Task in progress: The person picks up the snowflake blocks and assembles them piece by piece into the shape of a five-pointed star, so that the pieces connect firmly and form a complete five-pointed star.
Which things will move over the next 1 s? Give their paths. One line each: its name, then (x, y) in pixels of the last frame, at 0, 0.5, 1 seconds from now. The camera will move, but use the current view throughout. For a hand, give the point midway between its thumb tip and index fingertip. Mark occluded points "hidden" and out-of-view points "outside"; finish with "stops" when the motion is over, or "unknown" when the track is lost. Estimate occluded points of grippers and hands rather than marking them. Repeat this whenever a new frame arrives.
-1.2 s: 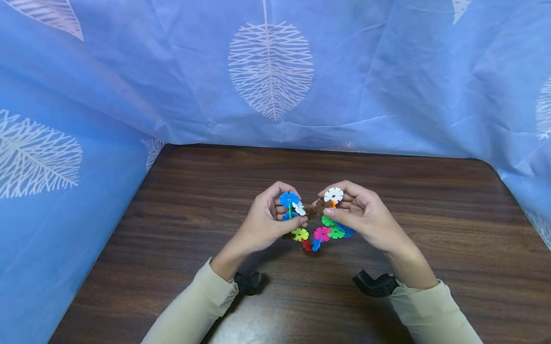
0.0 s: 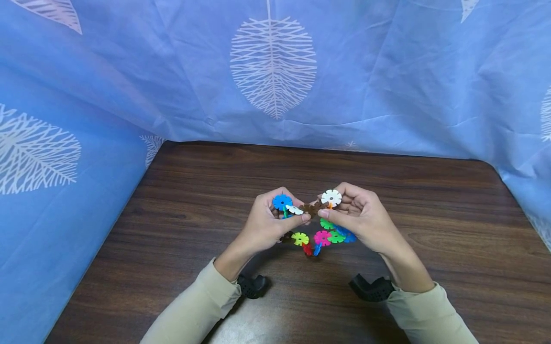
multicolored snowflake block assembly: (313, 224) (312, 226) (307, 235)

